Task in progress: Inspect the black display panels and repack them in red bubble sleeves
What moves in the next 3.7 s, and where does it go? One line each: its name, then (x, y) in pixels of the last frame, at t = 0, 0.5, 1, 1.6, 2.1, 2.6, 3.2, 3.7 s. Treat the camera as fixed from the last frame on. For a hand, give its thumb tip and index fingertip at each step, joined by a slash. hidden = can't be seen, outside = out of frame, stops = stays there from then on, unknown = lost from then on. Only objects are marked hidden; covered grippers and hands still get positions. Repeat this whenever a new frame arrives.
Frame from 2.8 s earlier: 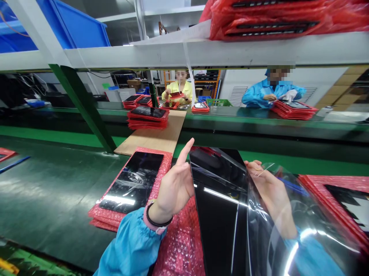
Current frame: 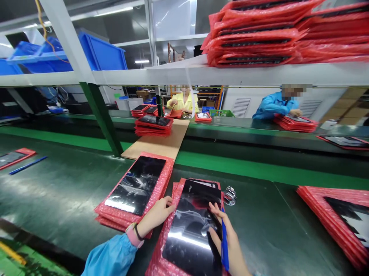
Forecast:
black display panel with protective film: (193, 226) (189, 229) (137, 186) stops
red bubble sleeve: (189, 230) (186, 233) (137, 192) stops
black display panel with protective film: hidden hidden (194, 236) (194, 236) (194, 236) (195, 233) (197, 223) (204, 200)
blue pen: (224, 238) (225, 247) (240, 241) (235, 250) (232, 248) (238, 242) (284, 248) (294, 231)
left hand: (175, 205)/(174, 207) (181, 209)/(183, 197) (133, 172)/(137, 165) (161, 197)/(163, 188) (173, 224)/(174, 213) (187, 207)/(189, 206) (182, 186)/(183, 187) (181, 161)/(185, 165)
right hand: (209, 227)/(210, 214) (211, 235)/(208, 221) (222, 217)/(220, 215) (204, 242)/(216, 254) (206, 240)/(220, 253) (215, 225)/(216, 241) (250, 211)/(237, 208) (239, 204)/(233, 209)

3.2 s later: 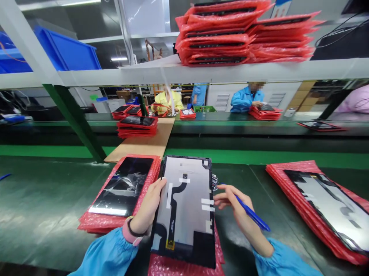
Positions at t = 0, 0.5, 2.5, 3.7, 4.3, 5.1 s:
black display panel with protective film: (184, 209) (186, 187) (193, 163) (171, 173) (175, 180) (179, 181)
blue pen: (250, 212) (251, 195) hidden (244, 201) (241, 200) (221, 201)
left hand: (168, 179)/(169, 180) (164, 155)/(168, 159) (152, 148)/(154, 147) (133, 147)/(135, 150) (139, 148)/(138, 152) (146, 158)/(156, 157)
right hand: (225, 189)/(217, 190) (213, 184)/(210, 189) unknown

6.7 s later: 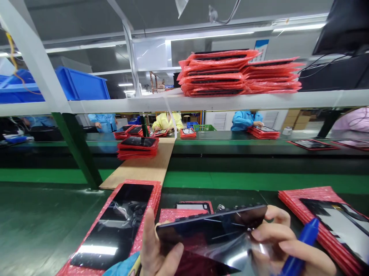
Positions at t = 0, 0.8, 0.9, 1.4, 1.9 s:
black display panel with protective film: (213, 244) (217, 250) (217, 248) (218, 236) (217, 234)
blue pen: (300, 249) (317, 250) (312, 249) (259, 210) (252, 204)
right hand: (265, 242)/(280, 249) (273, 253)/(295, 265) (263, 249)/(292, 264) (234, 198)/(246, 193) (228, 196)/(238, 190)

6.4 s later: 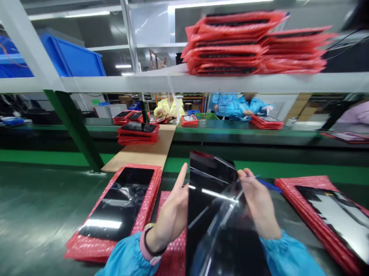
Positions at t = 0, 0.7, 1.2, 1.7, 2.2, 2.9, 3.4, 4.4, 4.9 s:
black display panel with protective film: (222, 219) (199, 233) (193, 247) (191, 246) (189, 257) (151, 227) (120, 193) (125, 201) (125, 201)
red bubble sleeve: (172, 249) (172, 249) (172, 249) (188, 251) (190, 262) (156, 237) (122, 207) (124, 209) (124, 209)
blue pen: hidden (233, 198) (227, 196) (214, 238) (225, 235) (232, 230) (229, 232) (234, 243) (229, 235)
left hand: (189, 192)/(188, 164) (176, 211)/(173, 198) (172, 224)/(164, 206) (161, 231)/(159, 218) (168, 229)/(162, 212) (142, 194)/(143, 176) (116, 179)/(121, 172) (170, 229)/(172, 214) (176, 221)/(176, 213)

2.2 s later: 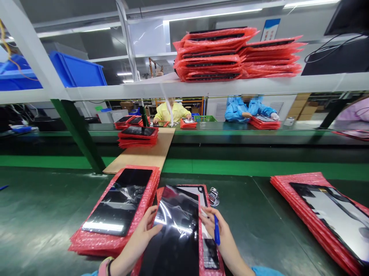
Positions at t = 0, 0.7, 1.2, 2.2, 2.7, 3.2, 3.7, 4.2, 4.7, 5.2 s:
black display panel with protective film: (173, 236) (142, 216) (118, 190) stops
red bubble sleeve: (173, 240) (145, 224) (120, 202) (119, 196) stops
black display panel with protective film: (204, 219) (204, 219) (204, 219) (204, 219) (204, 219) (191, 223) (191, 197) (188, 172) (199, 185) (215, 176)
blue pen: (216, 228) (223, 224) (220, 225) (225, 236) (221, 229) (237, 228) (259, 223) (235, 190) (247, 199) (264, 213)
left hand: (163, 223)/(159, 209) (139, 191)/(141, 175) (116, 179)/(121, 173) (165, 224)/(168, 210) (171, 217)/(171, 210) (184, 215)/(183, 196) (177, 181)/(175, 171) (177, 168)/(176, 166) (196, 206)/(215, 201) (171, 170)/(171, 173)
right hand: (205, 221)/(206, 211) (210, 216)/(210, 208) (207, 217)/(206, 211) (200, 221)/(208, 230) (201, 227)/(212, 237) (215, 209)/(217, 226) (231, 196)/(219, 195) (211, 174)/(217, 168) unknown

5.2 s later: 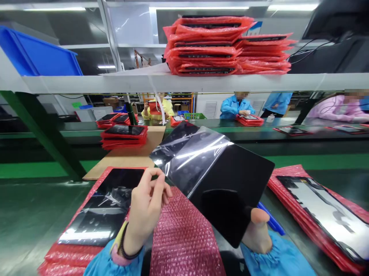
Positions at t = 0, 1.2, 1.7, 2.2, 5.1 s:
black display panel with protective film: (213, 178) (175, 186) (169, 199) (175, 204) (208, 214)
blue pen: (270, 218) (244, 228) (260, 238) (249, 226) (254, 193)
left hand: (165, 175)/(165, 179) (127, 164)/(130, 161) unknown
right hand: (261, 210)/(217, 189) (207, 214)/(199, 193) (217, 218)/(205, 214) (213, 209)/(204, 206) (230, 180)/(239, 173)

